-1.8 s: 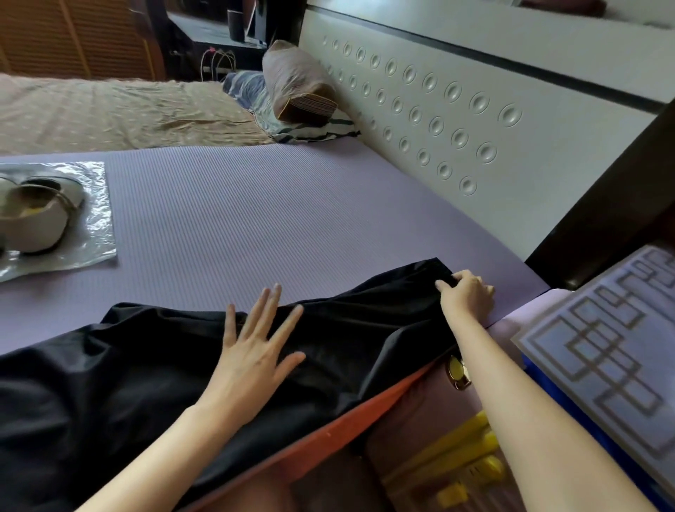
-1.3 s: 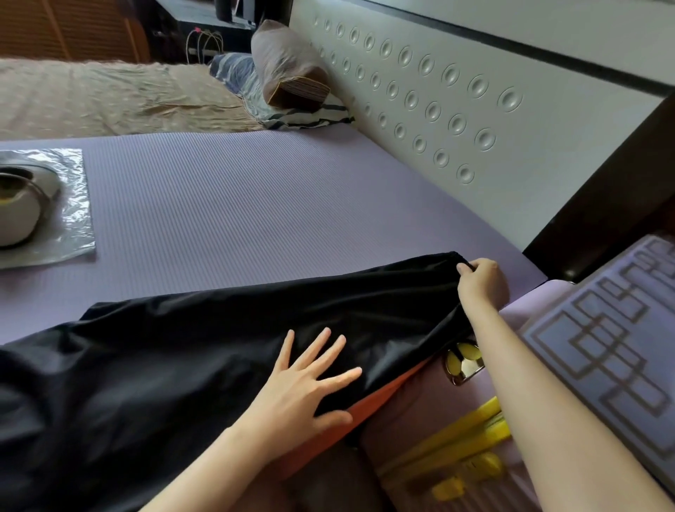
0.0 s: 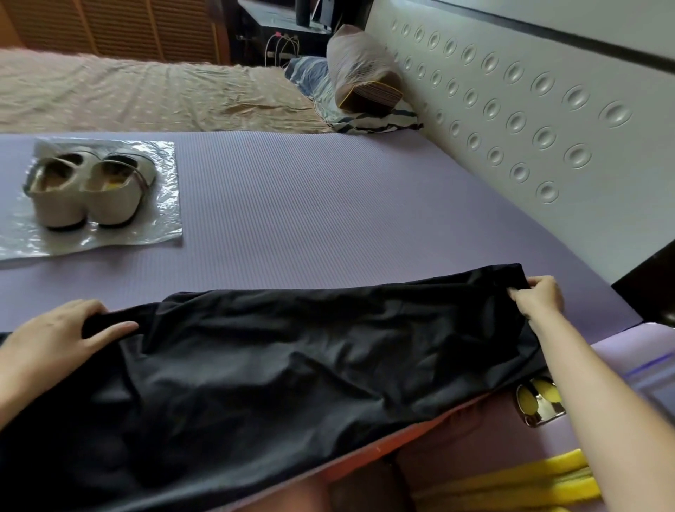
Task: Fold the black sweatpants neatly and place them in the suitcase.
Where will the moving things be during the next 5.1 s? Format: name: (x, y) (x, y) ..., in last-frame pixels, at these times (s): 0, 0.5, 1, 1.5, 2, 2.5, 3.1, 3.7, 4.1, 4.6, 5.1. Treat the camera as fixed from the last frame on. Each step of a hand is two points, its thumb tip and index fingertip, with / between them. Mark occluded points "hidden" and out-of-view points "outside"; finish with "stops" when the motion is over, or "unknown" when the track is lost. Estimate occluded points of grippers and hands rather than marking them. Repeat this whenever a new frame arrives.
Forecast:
black sweatpants: (237, 385) (246, 363) (233, 364) (241, 365) (231, 366) (189, 383) (179, 393) (186, 393) (116, 436) (216, 394) (262, 376)
left hand: (127, 325)/(99, 331) (111, 294)/(82, 306) (158, 289)/(122, 293) (149, 299)/(123, 289) outside outside outside outside outside (50, 469)/outside (64, 448)/(72, 410)
right hand: (507, 289)/(521, 285) (489, 273)/(503, 268) (486, 272)/(509, 259) (392, 281)/(415, 260) (41, 383)/(60, 325) outside outside outside outside (160, 289)/(140, 292) (239, 296)/(259, 252)

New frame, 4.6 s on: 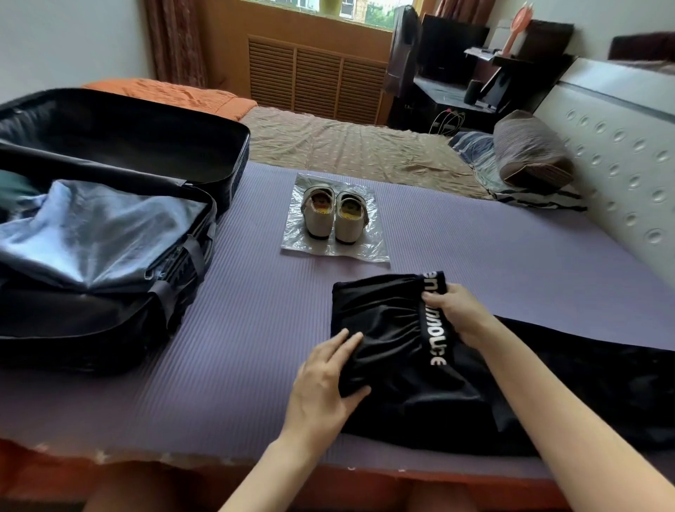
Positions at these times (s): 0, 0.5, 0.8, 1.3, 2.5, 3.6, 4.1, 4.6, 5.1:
black sweatpants: (475, 380) (485, 382) (468, 382) (409, 360) (379, 344) (375, 353) (374, 349) (367, 349) (354, 349)
left hand: (370, 387)/(359, 324) (381, 377)/(367, 357) (368, 376)/(345, 357) (298, 346)/(293, 340) (296, 379)/(296, 339) (284, 360)/(278, 321) (280, 352)/(266, 316) (319, 337)/(304, 310) (452, 387)/(427, 347)
right hand: (420, 298)/(413, 297) (452, 319)/(469, 290) (362, 302)/(367, 274) (313, 281)/(318, 266) (324, 334)/(349, 307) (328, 331)/(346, 313) (325, 306)/(335, 294) (378, 317)/(394, 306) (570, 379)/(599, 394)

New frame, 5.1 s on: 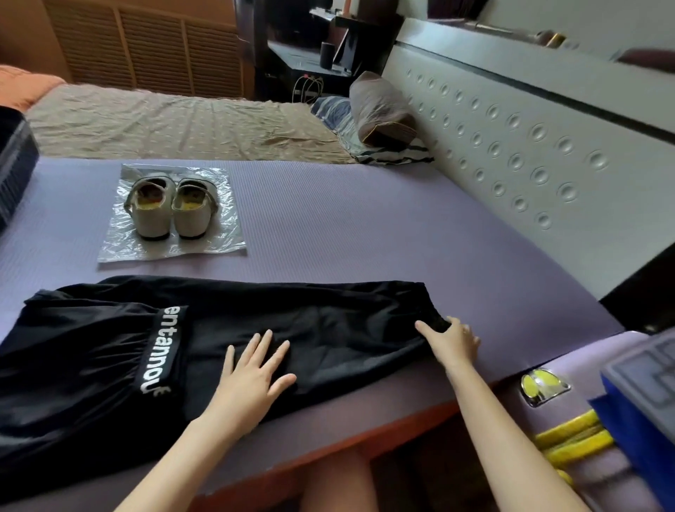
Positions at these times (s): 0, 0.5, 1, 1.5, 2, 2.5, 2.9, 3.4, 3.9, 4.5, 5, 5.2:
black sweatpants: (200, 359) (205, 355) (197, 358) (177, 364) (167, 367) (162, 367) (159, 368) stops
left hand: (294, 371)/(285, 330) (298, 362)/(290, 333) (318, 281)/(327, 293) (288, 307)/(276, 296) (249, 318)/(241, 288) (218, 316)/(214, 286) (241, 325)/(236, 282) (217, 347)/(224, 312) (214, 348)/(201, 311) (322, 401)/(311, 358) (328, 387)/(326, 368) (326, 382)/(321, 360)
right hand: (417, 319)/(443, 323) (419, 325)/(432, 334) (334, 346)/(365, 303) (297, 369)/(310, 332) (325, 369)/(348, 331) (315, 372)/(338, 335) (313, 368)/(338, 334) (321, 363)/(338, 339) (314, 357)/(329, 351) (324, 285)/(329, 295) (301, 290)/(308, 284) (302, 283)/(307, 278)

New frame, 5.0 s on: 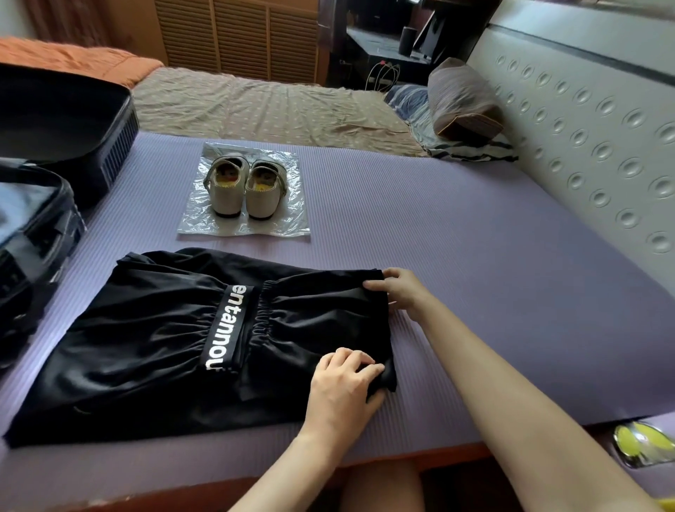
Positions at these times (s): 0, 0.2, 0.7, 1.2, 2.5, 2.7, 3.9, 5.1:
black sweatpants: (221, 338) (220, 340) (221, 340) (175, 343) (148, 343) (156, 343) (217, 324) (221, 340)
left hand: (384, 394)/(384, 373) (384, 389)/(380, 364) (388, 377)/(382, 365) (238, 329)/(233, 315) (33, 396)/(15, 369) (38, 396)/(25, 362) (132, 290)/(115, 280) (168, 244)/(158, 256)
right hand: (363, 286)/(370, 280) (366, 278)/(370, 274) (368, 278)/(373, 273) (306, 218)/(313, 208) (96, 279)/(113, 253) (105, 301)/(117, 270) (260, 324)/(318, 305) (292, 266)/(322, 275)

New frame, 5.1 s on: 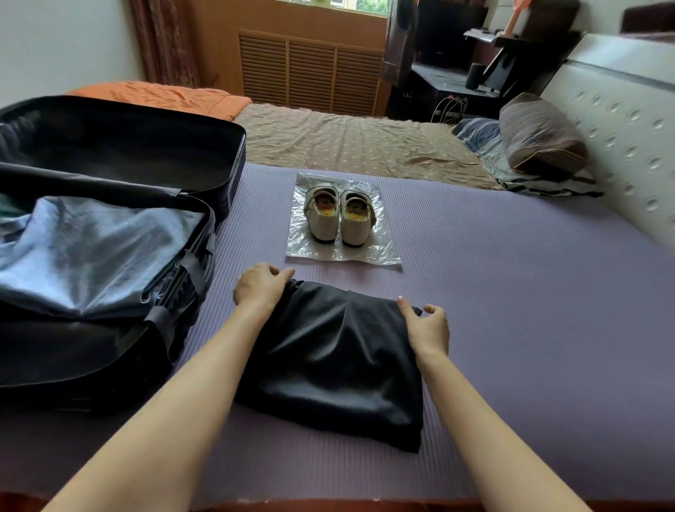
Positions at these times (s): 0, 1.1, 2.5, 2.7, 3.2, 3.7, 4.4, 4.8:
black sweatpants: (332, 359) (328, 355) (202, 245) (127, 228) (135, 256) (141, 259) (143, 268) (146, 277)
left hand: (292, 267)/(278, 277) (284, 322)/(266, 329) (71, 192)/(63, 157) outside (22, 229)/(14, 204) (49, 244)/(39, 213) (89, 212)/(87, 188) (95, 221)/(82, 202)
right hand: (403, 296)/(424, 306) (375, 355)/(391, 340) (233, 224)/(247, 191) (139, 205)/(169, 173) (145, 238)/(190, 208) (117, 249)/(172, 210) (113, 234)/(142, 196) (122, 234)/(154, 204)

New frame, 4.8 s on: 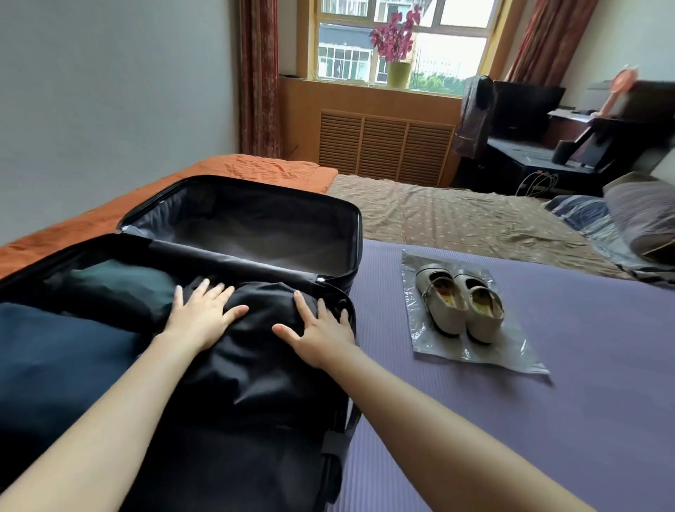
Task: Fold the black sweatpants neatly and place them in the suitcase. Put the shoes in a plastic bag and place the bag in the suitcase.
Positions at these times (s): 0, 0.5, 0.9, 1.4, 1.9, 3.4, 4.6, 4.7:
black sweatpants: (258, 354) (230, 340) stops
cream strap shoe: (442, 300) (442, 300) (444, 300) (440, 305) (460, 391) (459, 494) stops
cream strap shoe: (480, 306) (480, 306) (481, 307) (478, 311) (532, 402) (539, 509) stops
clear plastic bag: (465, 314) (465, 314) (465, 314) (465, 314) (465, 314) (466, 309) (464, 337) (464, 337)
left hand: (243, 305)/(229, 283) (411, 296)/(409, 288) (456, 299)/(424, 294) (448, 303)/(437, 296) (485, 409)/(473, 384) (441, 361)/(444, 347) (450, 383)/(474, 353) (451, 384)/(472, 348)
right hand: (275, 326)/(299, 292) (505, 317)/(499, 326) (508, 304)/(512, 315) (497, 318)/(493, 317) (593, 436)/(574, 413) (494, 364)/(489, 346) (512, 359)/(511, 359) (510, 359)/(508, 358)

